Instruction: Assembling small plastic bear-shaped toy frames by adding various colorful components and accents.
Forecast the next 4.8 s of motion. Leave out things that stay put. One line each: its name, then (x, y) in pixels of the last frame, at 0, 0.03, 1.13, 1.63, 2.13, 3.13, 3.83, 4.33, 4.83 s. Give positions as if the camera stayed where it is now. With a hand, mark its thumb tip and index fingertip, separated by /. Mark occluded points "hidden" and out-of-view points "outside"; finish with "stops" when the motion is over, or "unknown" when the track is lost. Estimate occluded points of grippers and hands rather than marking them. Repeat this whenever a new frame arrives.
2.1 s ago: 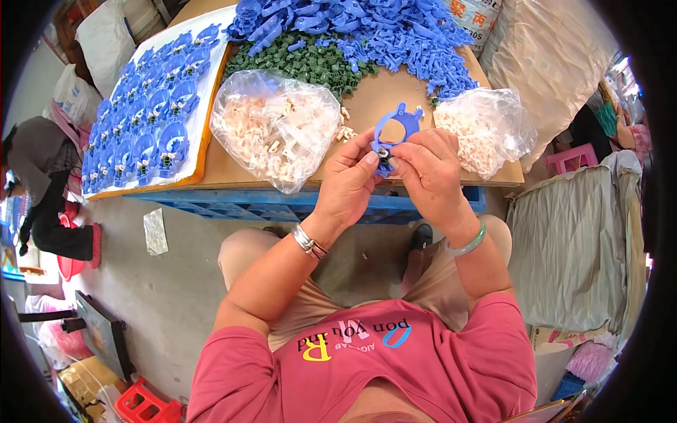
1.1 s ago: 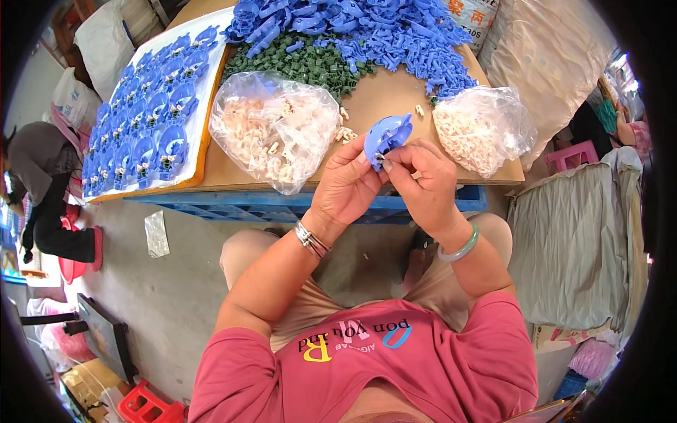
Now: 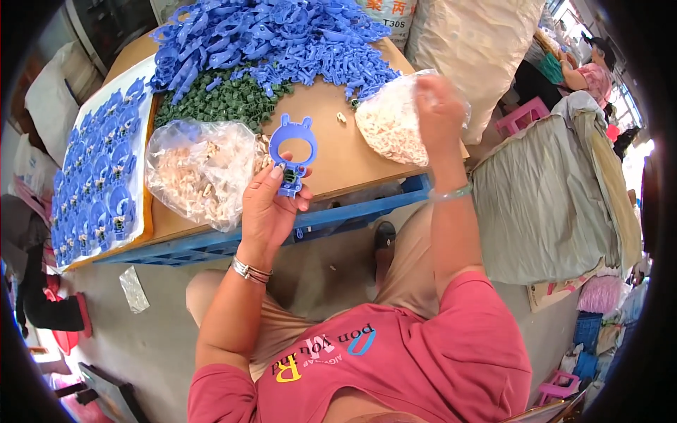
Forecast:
blue bear-shaped toy frame: (292, 154) (292, 155) (300, 159) (303, 155) stops
small cream plastic toy limb: (281, 166) (281, 167) (290, 171) (292, 167) (300, 169) (303, 172) hidden hidden hidden
small cream plastic toy limb: hidden hidden hidden hidden (334, 155) (317, 162) stops
left hand: (277, 170)/(289, 154) (276, 170)/(289, 154) (286, 170)/(299, 159) (282, 168)/(295, 152) (294, 171)/(304, 154) (301, 178)/(300, 150) (300, 180)/(297, 151) (305, 183)/(299, 152) (307, 185)/(301, 155)
right hand: (408, 98)/(406, 89) (430, 89)/(430, 81) (415, 112)/(416, 114) (434, 95)/(433, 89) (347, 156)/(349, 149) (324, 170)/(327, 164) stops

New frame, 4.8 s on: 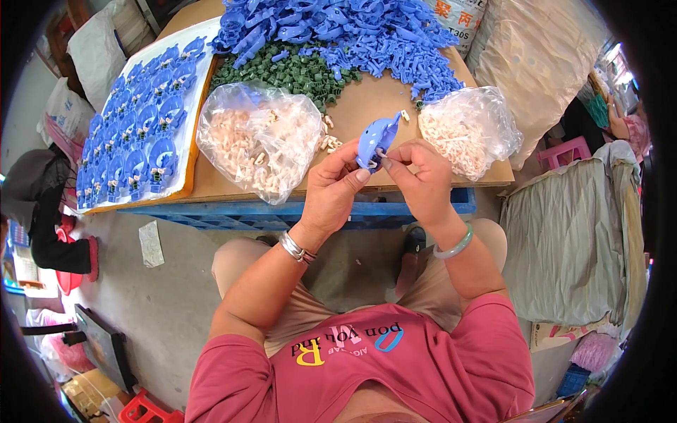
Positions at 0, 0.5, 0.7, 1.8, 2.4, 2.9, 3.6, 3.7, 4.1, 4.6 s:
blue bear-shaped toy frame: (376, 143) (370, 142) (372, 144) (380, 151) (377, 147) (382, 140) (370, 143) (360, 145) (353, 139) (354, 135)
left hand: (369, 174)/(368, 143) (362, 163)/(368, 141) (358, 158)/(372, 142) (364, 170)/(361, 143) (364, 161)/(375, 147) (372, 176)/(370, 148) (358, 169)/(362, 149) (350, 164)/(354, 146) (342, 153)/(347, 144) (338, 150)/(345, 138)
right hand: (388, 163)/(393, 159) (388, 158)/(389, 146) (390, 150)/(386, 131) (380, 167)/(392, 134) (400, 148)/(395, 122) (399, 145)/(400, 122) (383, 150)/(386, 130) (388, 142)/(387, 129) (420, 89)/(417, 87) (413, 86)/(407, 80)

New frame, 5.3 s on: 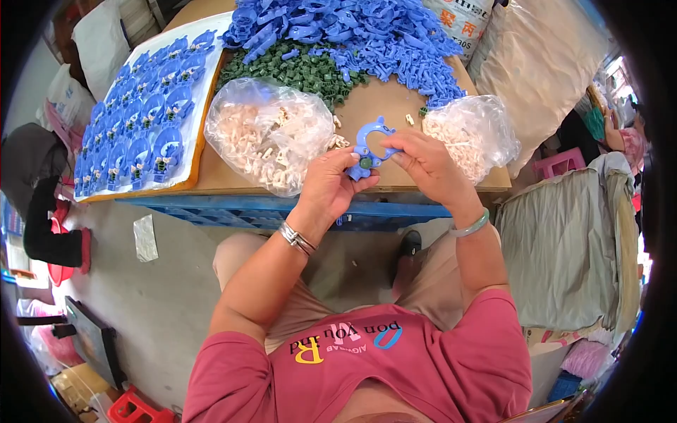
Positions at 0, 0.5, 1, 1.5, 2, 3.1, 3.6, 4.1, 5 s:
small blue plastic clip: (389, 152) (380, 160) (375, 163) (373, 162) (403, 139) hidden hidden hidden (387, 151)
right hand: (395, 159)/(388, 145) (397, 163)/(383, 148) (394, 165)/(380, 154) (396, 163)/(380, 151) (400, 148)/(392, 129) (389, 158)/(385, 149) (391, 163)/(383, 156) (380, 163)/(379, 151) (394, 157)/(386, 143)

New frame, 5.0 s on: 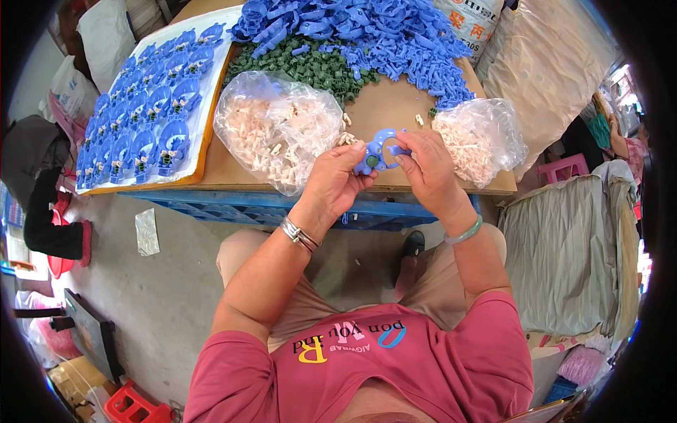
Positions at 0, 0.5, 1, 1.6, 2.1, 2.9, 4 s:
blue bear-shaped toy frame: (379, 151) (375, 131) (397, 130) (403, 145) (405, 148) (402, 139) (385, 132)
small blue plastic clip: (398, 150) (410, 139) (420, 155) hidden hidden (483, 146) hidden
left hand: (361, 143)/(369, 150) (365, 146)/(367, 137) (383, 165)/(390, 133) (391, 181)/(405, 149) (391, 185)/(405, 156) (382, 168)/(390, 150) (373, 158)/(375, 140)
right hand: (404, 157)/(397, 142) (414, 148)/(407, 136) (415, 150)/(415, 144) (413, 165)/(410, 163) (412, 169)/(414, 166) (463, 144)/(462, 135) (410, 148)/(404, 141)

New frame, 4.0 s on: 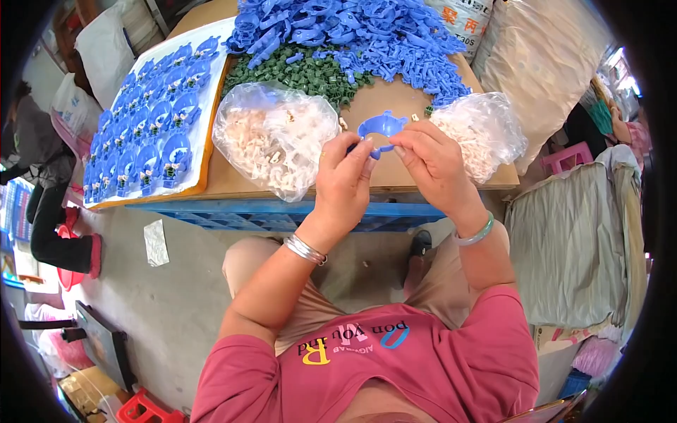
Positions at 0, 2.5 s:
blue bear-shaped toy frame: (379, 134) (394, 164)
left hand: (369, 160)/(370, 143) (366, 156)/(364, 159)
right hand: (404, 149)/(398, 142) (381, 165)/(379, 158)

